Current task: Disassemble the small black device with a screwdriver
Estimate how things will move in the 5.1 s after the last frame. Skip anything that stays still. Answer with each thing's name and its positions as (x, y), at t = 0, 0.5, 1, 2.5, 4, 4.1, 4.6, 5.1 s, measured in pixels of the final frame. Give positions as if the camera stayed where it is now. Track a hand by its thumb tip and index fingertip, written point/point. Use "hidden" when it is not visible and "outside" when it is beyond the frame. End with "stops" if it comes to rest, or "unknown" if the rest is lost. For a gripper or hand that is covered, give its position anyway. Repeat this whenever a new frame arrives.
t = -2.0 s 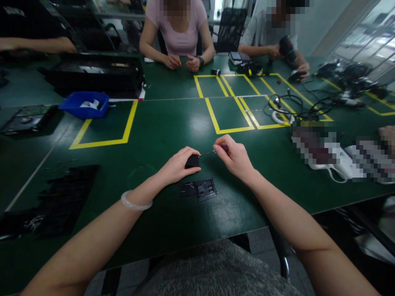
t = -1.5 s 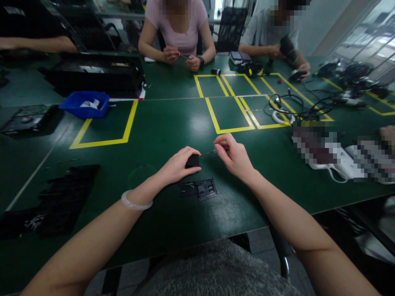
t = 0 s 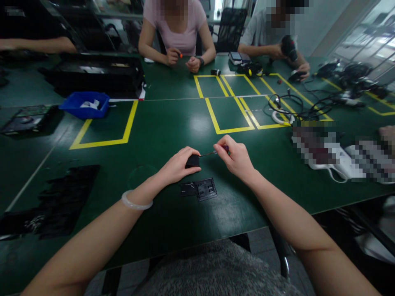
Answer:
right hand: (214, 145)/(218, 151) (215, 146)/(217, 149) (215, 145)/(214, 147) (215, 146)/(214, 145) (217, 145)/(214, 142) (216, 145)/(214, 144) stops

